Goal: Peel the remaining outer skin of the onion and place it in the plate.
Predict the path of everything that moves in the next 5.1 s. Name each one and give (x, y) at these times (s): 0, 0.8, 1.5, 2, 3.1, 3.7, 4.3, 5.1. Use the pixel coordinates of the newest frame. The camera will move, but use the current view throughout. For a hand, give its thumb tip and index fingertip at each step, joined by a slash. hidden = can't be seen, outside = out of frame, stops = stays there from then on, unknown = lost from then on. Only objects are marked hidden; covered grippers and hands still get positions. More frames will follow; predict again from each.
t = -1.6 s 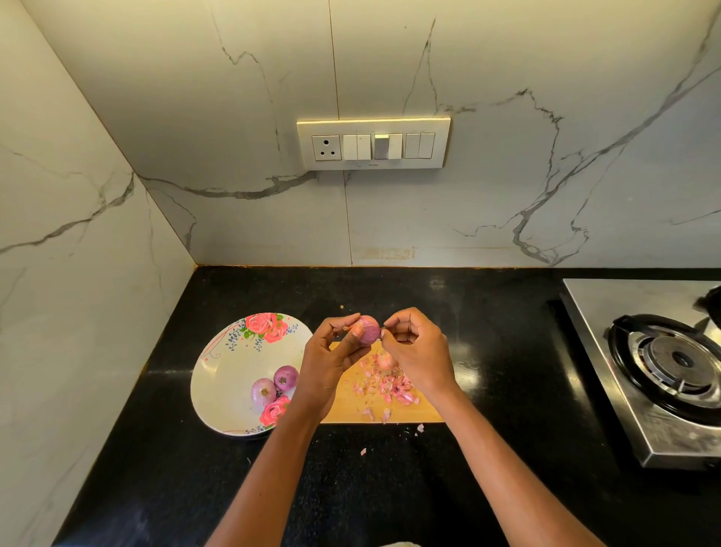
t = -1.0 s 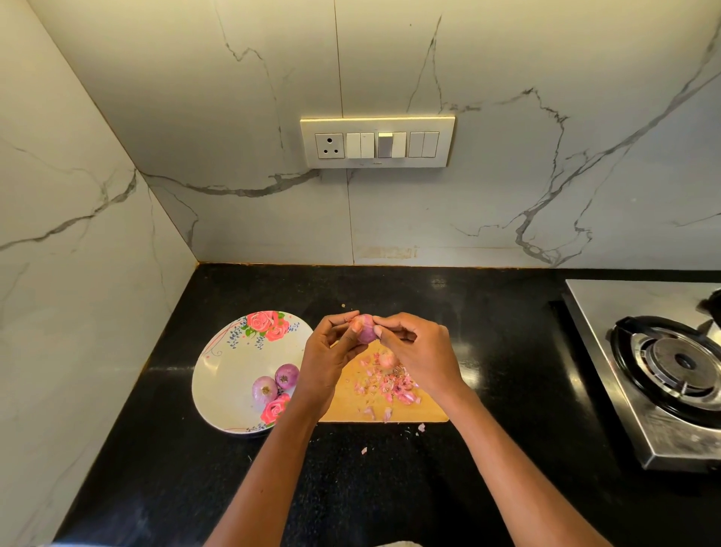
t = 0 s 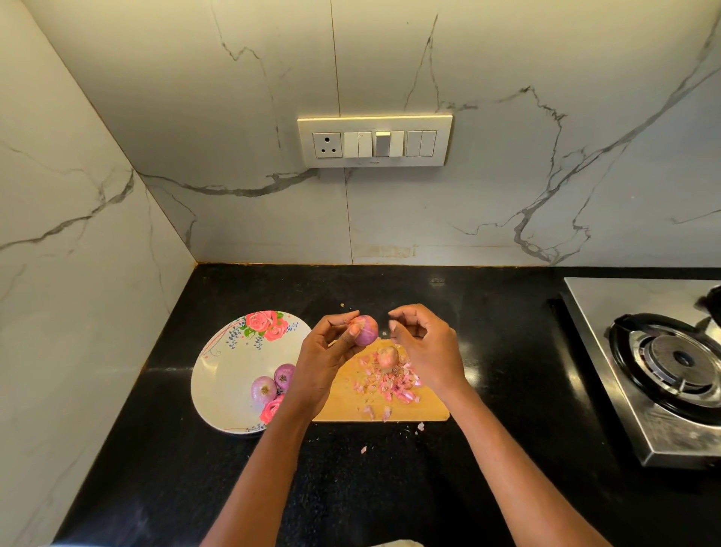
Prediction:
left hand: (356, 330)/(357, 314) (361, 334)/(357, 316) (356, 330)/(355, 314) (353, 327)/(352, 311) (358, 329)/(355, 315) (349, 328)/(351, 314) (361, 334)/(349, 312) (365, 342)/(360, 317)
right hand: (393, 325)/(390, 317) (378, 332)/(375, 320) (375, 332)/(375, 321) (375, 332)/(375, 315) (371, 330)/(373, 317) (375, 332)/(373, 320) (379, 329)/(376, 311) (375, 331)/(370, 318)

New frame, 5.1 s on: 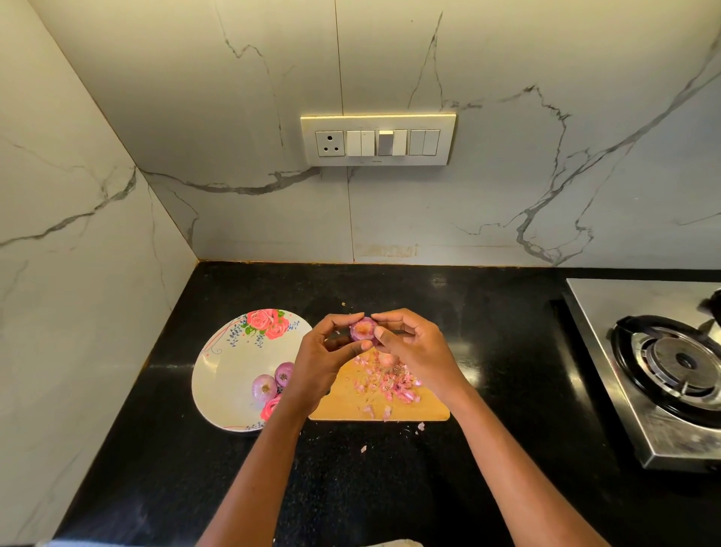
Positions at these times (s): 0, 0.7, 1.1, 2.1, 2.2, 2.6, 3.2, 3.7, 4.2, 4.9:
right hand: (377, 331)/(372, 317) (387, 332)/(380, 320) (377, 329)/(373, 313) (383, 321)/(376, 311) (375, 328)/(370, 313) (383, 327)/(379, 318) (380, 331)/(376, 320) (379, 328)/(376, 319) (381, 332)/(382, 321) (394, 324)/(391, 317)

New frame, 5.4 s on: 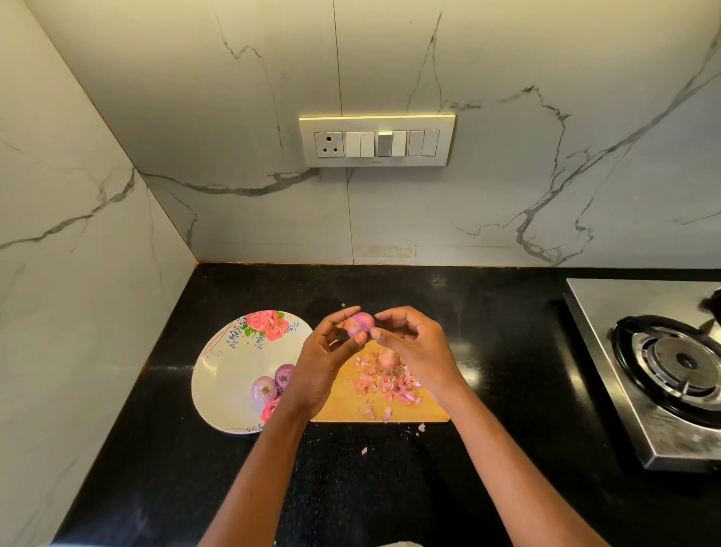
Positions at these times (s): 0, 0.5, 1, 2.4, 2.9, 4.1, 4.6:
left hand: (366, 334)/(360, 307) (353, 333)/(353, 309) (368, 337)/(363, 310) (365, 343)/(360, 315) (352, 331)/(354, 313) (360, 336)/(358, 314) (364, 336)/(361, 311)
right hand: (374, 331)/(378, 318) (391, 326)/(387, 319) (379, 332)/(378, 321) (382, 331)/(379, 322) (379, 324)/(376, 313) (379, 327)/(376, 322) (373, 333)/(378, 315)

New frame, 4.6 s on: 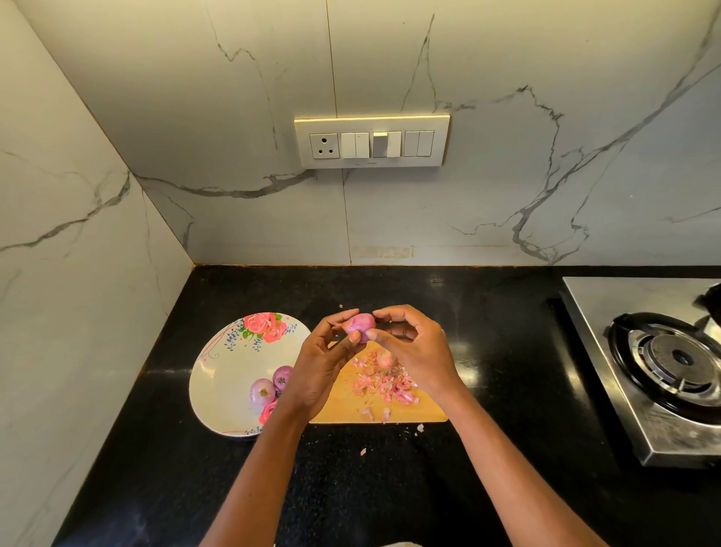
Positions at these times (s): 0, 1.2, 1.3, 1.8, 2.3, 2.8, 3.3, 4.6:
small red onion: (360, 327) (356, 332) (355, 331) (356, 331) (357, 329) (357, 331) (363, 334) (374, 318)
left hand: (360, 337)/(358, 312) (347, 337)/(351, 318) (346, 336)/(349, 316) (350, 334)/(354, 315) (356, 334)/(354, 316) (357, 333)/(356, 318) (362, 337)/(361, 316) (382, 332)/(367, 301)
right hand: (370, 334)/(374, 316) (375, 353)/(374, 347) (376, 349)/(376, 345) (370, 336)/(367, 320) (373, 336)/(372, 325) (374, 338)/(372, 326) (380, 331)/(376, 322) (394, 310)/(389, 306)

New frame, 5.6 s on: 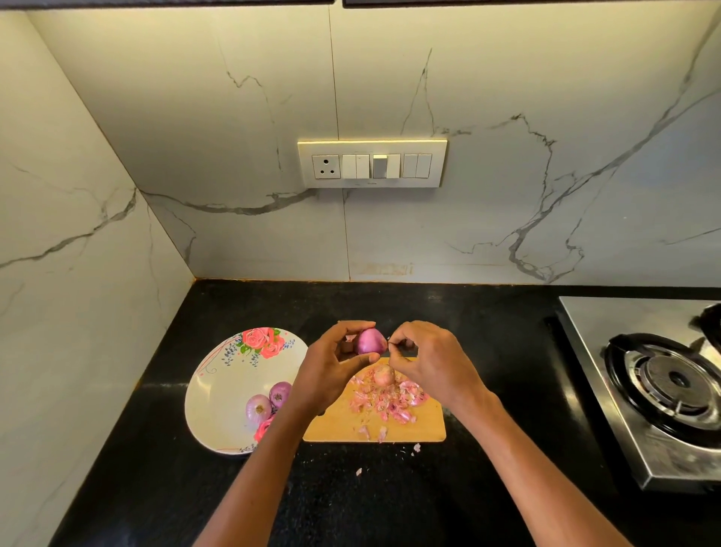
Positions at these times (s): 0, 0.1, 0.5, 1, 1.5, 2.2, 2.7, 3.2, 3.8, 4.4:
left hand: (378, 356)/(370, 323) (374, 356)/(368, 322) (366, 353)/(360, 320) (371, 352)/(361, 327) (368, 339)/(368, 325) (368, 351)/(356, 319) (364, 345)/(356, 321) (371, 347)/(366, 321) (365, 340)/(361, 314) (358, 345)/(359, 321)
right hand: (389, 350)/(390, 344) (391, 345)/(391, 342) (386, 339)/(381, 332) (384, 345)/(384, 344) (387, 335)/(384, 336) (400, 328)/(387, 334) (378, 346)/(375, 323) (378, 352)/(376, 327) (386, 336)/(390, 320) (378, 339)/(388, 323)

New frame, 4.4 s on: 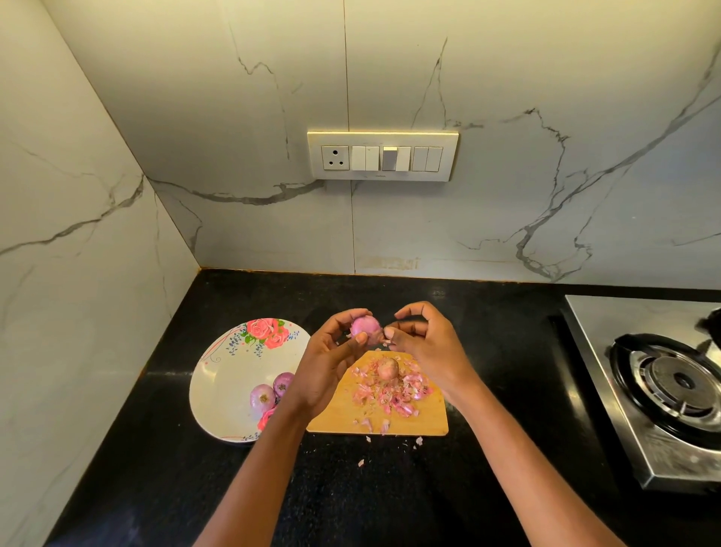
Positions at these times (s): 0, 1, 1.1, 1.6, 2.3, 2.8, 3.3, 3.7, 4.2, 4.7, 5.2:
left hand: (365, 337)/(366, 313) (370, 332)/(364, 311) (373, 333)/(365, 312) (369, 331)/(362, 321) (380, 338)/(370, 317) (379, 337)/(375, 314) (377, 342)/(373, 318) (369, 338)/(369, 322) (369, 347)/(369, 326) (364, 333)/(372, 329) (367, 339)/(369, 324)
right hand: (385, 331)/(395, 316) (385, 330)/(394, 317) (386, 328)/(395, 315) (385, 329)/(391, 317) (390, 322)/(386, 317) (393, 323)/(390, 317) (388, 324)/(384, 319) (386, 329)/(382, 315) (386, 333)/(382, 330) (386, 329)/(384, 327) (380, 335)/(377, 321)

